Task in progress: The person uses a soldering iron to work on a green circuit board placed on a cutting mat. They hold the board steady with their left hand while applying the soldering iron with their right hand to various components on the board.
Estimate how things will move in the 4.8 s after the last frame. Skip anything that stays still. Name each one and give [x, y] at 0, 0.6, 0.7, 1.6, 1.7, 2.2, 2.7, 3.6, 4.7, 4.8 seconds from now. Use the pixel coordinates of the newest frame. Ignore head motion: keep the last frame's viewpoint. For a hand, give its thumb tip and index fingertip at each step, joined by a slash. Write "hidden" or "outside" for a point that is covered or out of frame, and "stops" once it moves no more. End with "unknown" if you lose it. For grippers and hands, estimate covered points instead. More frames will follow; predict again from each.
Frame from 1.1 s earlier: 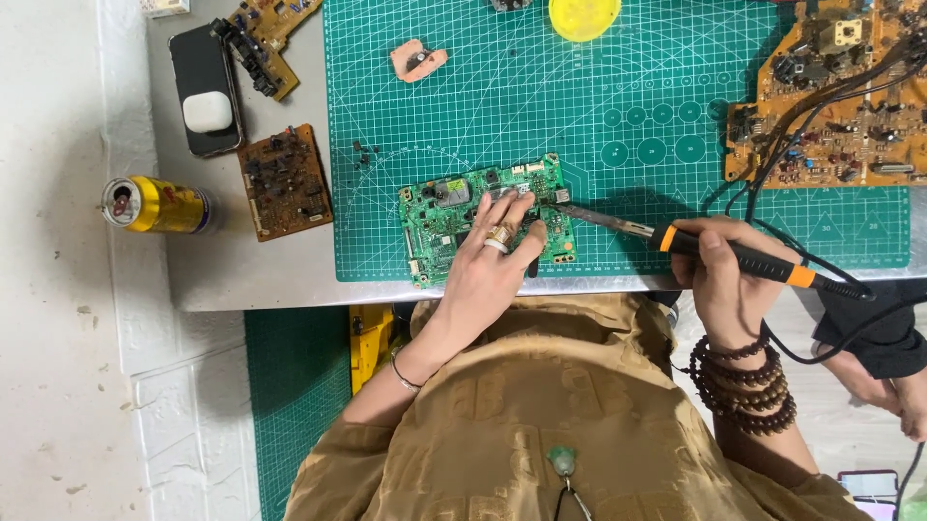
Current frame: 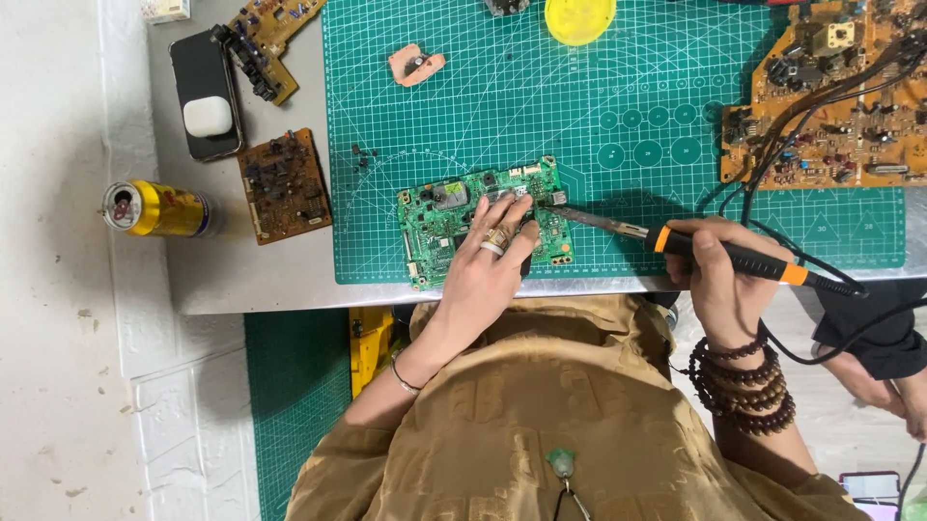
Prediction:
orange and black soldering iron: [692, 245] [691, 244] [689, 245] [698, 246] [696, 246] [690, 244] [695, 244] [696, 242] [685, 203] [680, 196]
thin black tweezers: [527, 260] [526, 261] [526, 261] [526, 261] [526, 261] [526, 261] [525, 262] [525, 260] [497, 247] [496, 247]
left hand: [520, 240]/[534, 228] [525, 241]/[533, 230] [523, 241]/[532, 229] [520, 243]/[531, 231] [519, 243]/[532, 230] [514, 243]/[532, 230] [516, 244]/[532, 229] [509, 247]/[532, 224] [513, 242]/[510, 227] [513, 242]/[510, 227]
right hand: [701, 229]/[671, 228] [698, 229]/[670, 228] [698, 229]/[669, 226] [708, 229]/[679, 235] [704, 230]/[676, 230] [700, 223]/[671, 227] [704, 222]/[674, 229] [706, 224]/[676, 228] [698, 173]/[681, 200] [693, 163]/[672, 193]

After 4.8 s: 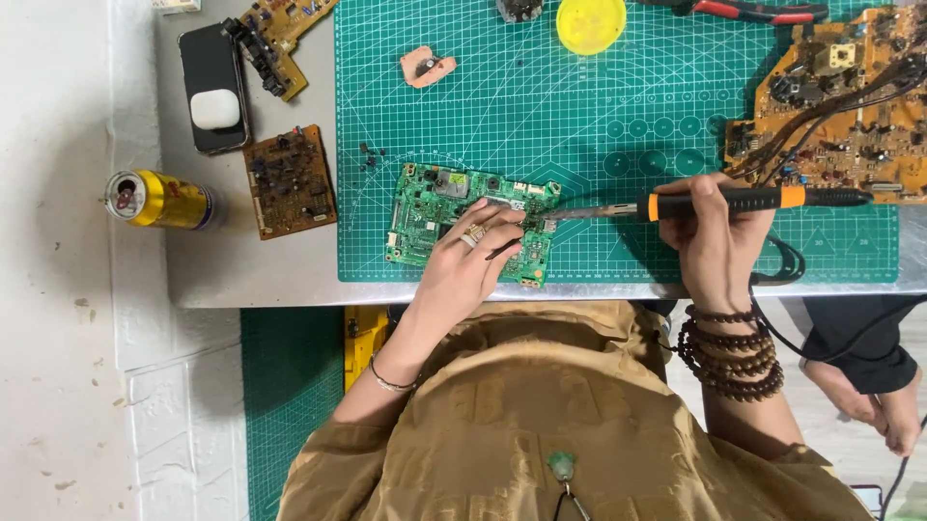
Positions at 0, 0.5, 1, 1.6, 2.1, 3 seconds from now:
orange and black soldering iron: [687, 204] [686, 183] [691, 181] [708, 197] [711, 208] [697, 199]
green circuit board: [474, 226] [474, 226] [474, 226] [472, 226] [480, 209] [481, 207]
thin black tweezers: [503, 249] [505, 246] [505, 245] [502, 239] [513, 227] [504, 240]
right hand: [700, 173]/[678, 202] [705, 146]/[673, 185] [716, 145]/[671, 187] [738, 171]/[700, 193] [740, 180]/[709, 201] [725, 168]/[711, 178]

